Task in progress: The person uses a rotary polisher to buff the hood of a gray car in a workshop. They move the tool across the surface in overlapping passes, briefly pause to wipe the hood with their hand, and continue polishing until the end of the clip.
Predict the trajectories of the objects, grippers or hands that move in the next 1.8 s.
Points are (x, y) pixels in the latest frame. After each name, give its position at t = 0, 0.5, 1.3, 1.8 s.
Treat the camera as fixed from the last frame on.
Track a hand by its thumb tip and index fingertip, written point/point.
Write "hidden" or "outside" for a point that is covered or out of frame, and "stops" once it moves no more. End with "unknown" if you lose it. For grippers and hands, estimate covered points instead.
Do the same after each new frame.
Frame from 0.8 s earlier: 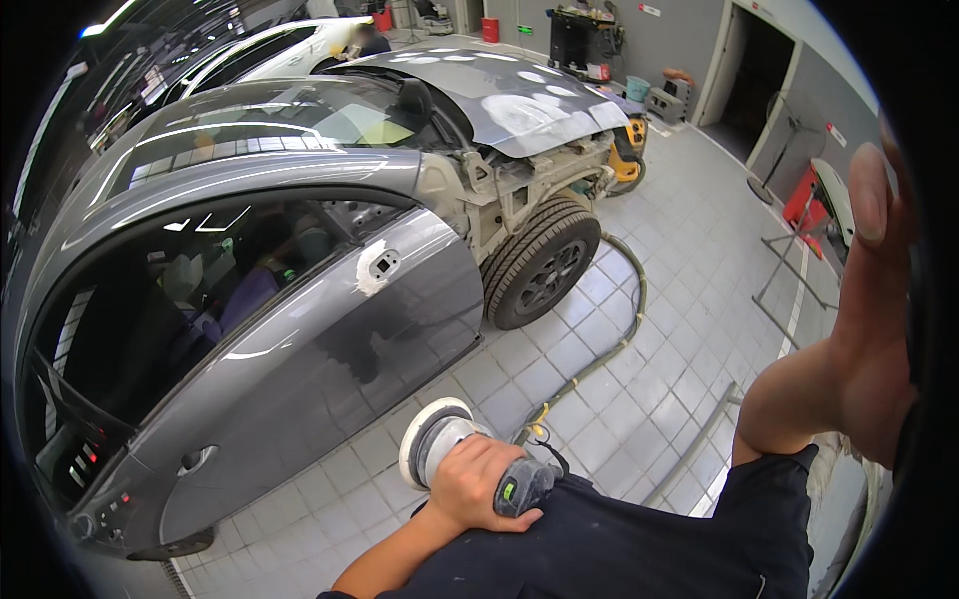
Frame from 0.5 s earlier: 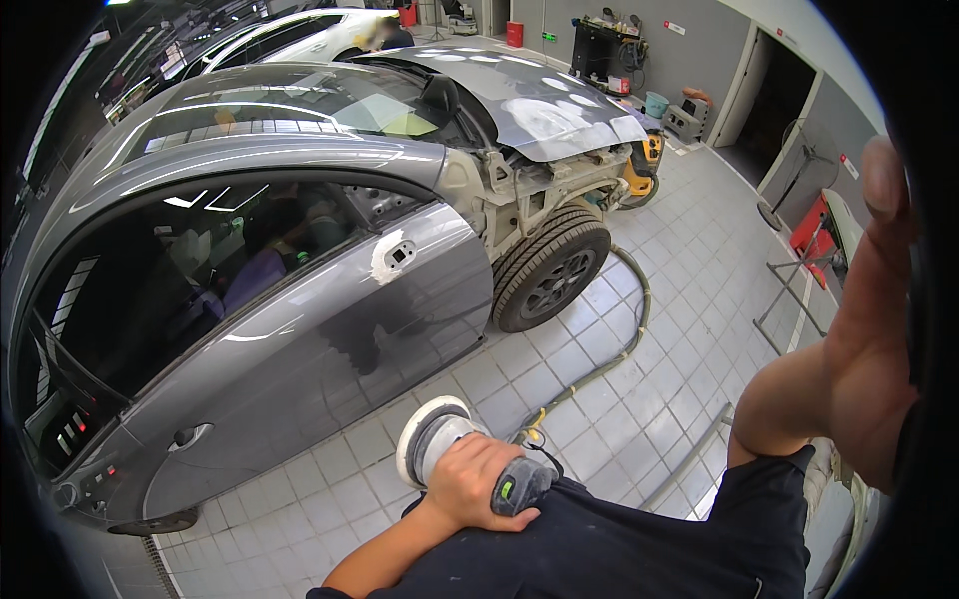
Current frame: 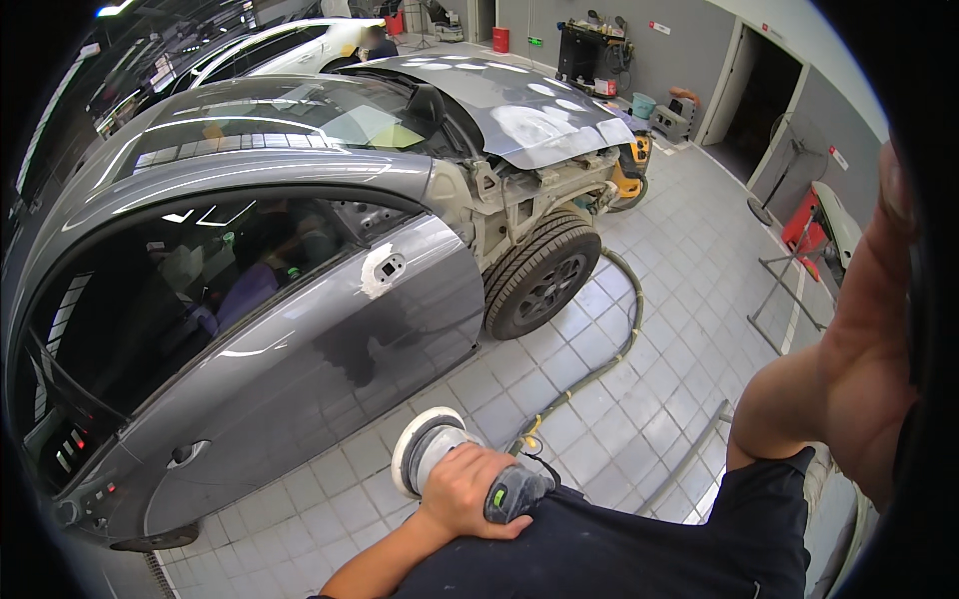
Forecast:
gray rotary polisher with white pad: (463, 469) (468, 467) (497, 458) (448, 457)
left hand: (529, 512)/(514, 466) (530, 512)/(514, 465) (532, 521)/(510, 461) (495, 510)/(472, 458)
right hand: (908, 314)/(900, 250) (892, 288)/(899, 237) (560, 583)/(571, 560) (602, 525)/(604, 530)

